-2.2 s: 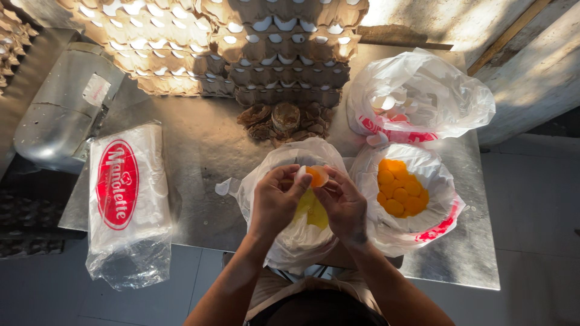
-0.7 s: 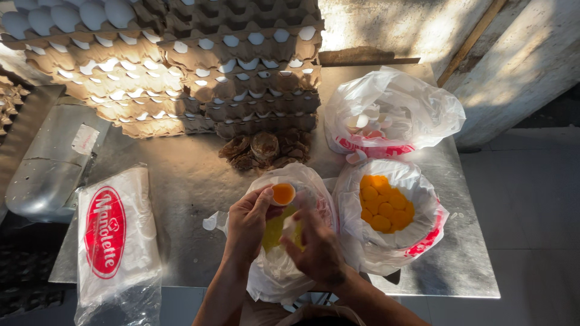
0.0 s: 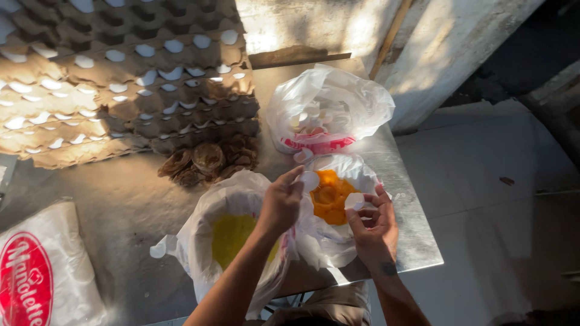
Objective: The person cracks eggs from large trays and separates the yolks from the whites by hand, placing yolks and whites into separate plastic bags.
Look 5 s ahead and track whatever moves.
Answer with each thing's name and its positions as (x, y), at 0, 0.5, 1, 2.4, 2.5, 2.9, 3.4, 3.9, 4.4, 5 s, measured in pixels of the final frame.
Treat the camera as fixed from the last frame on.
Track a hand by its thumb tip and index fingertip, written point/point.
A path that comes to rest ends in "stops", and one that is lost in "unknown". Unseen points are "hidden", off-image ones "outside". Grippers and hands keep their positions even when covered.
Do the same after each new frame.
white egg: hidden outside outside outside outside outside outside outside outside (211, 149)
eggshell half: (309, 180) (304, 170) hidden hidden hidden hidden hidden hidden hidden hidden
eggshell half: (354, 202) (309, 175) hidden hidden hidden hidden hidden hidden hidden hidden
left hand: (301, 181)/(301, 167) (301, 176)/(295, 163) (287, 114)/(284, 116) (290, 138)/(290, 90) (289, 137)/(292, 88) (258, 156)/(245, 132) (194, 165)/(190, 157) (168, 246)/(163, 237) (172, 269)/(162, 258) (161, 274)/(149, 255)
right hand: (349, 212)/(375, 187) (311, 184)/(313, 165) (352, 109)/(373, 93) (367, 138)/(370, 108) (368, 134)/(369, 111) (330, 122)/(331, 101) (236, 143)/(232, 140) (171, 17)/(185, 14) outside (207, 157)/(210, 140)

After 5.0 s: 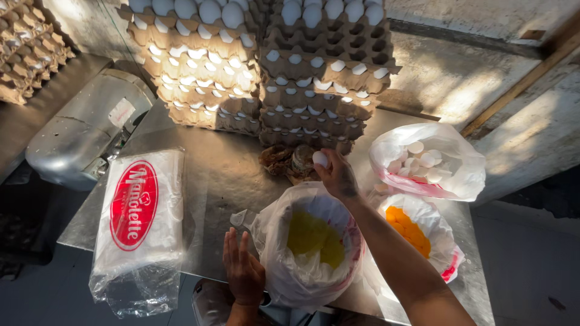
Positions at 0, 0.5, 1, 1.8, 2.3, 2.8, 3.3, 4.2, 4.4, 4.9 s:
white egg: (321, 160) (326, 151) (331, 167) (333, 227) (330, 225) (346, 214) (347, 220) (338, 208) (338, 203) (337, 218)
eggshell half: hidden hidden hidden hidden (319, 220) (300, 209) (297, 222) (332, 255) (322, 248) (322, 252)
left hand: (245, 253)/(245, 233) (246, 250)/(245, 232) (250, 240)/(244, 224) (338, 228)/(334, 217) (314, 212)/(318, 205) (290, 208)/(297, 198) (296, 215)/(298, 208) (329, 251)/(323, 208) (320, 245)/(314, 214) (321, 247)/(309, 207)
right hand: (316, 166)/(323, 152) (320, 155)/(329, 141) (343, 168)/(331, 160) (333, 235)/(331, 217) (340, 236)/(338, 216) (357, 226)/(356, 205) (357, 230)/(355, 209) (348, 217)/(347, 198) (347, 213)/(346, 195) (351, 217)/(339, 205)

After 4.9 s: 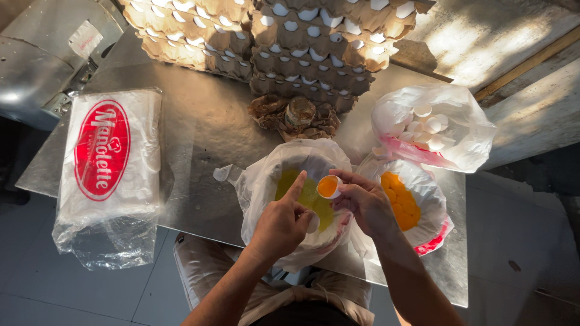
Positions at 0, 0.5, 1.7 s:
white egg: (329, 187) (328, 185) (321, 171)
right hand: (345, 186)/(333, 173) (345, 180)/(328, 170) (333, 177)/(330, 161)

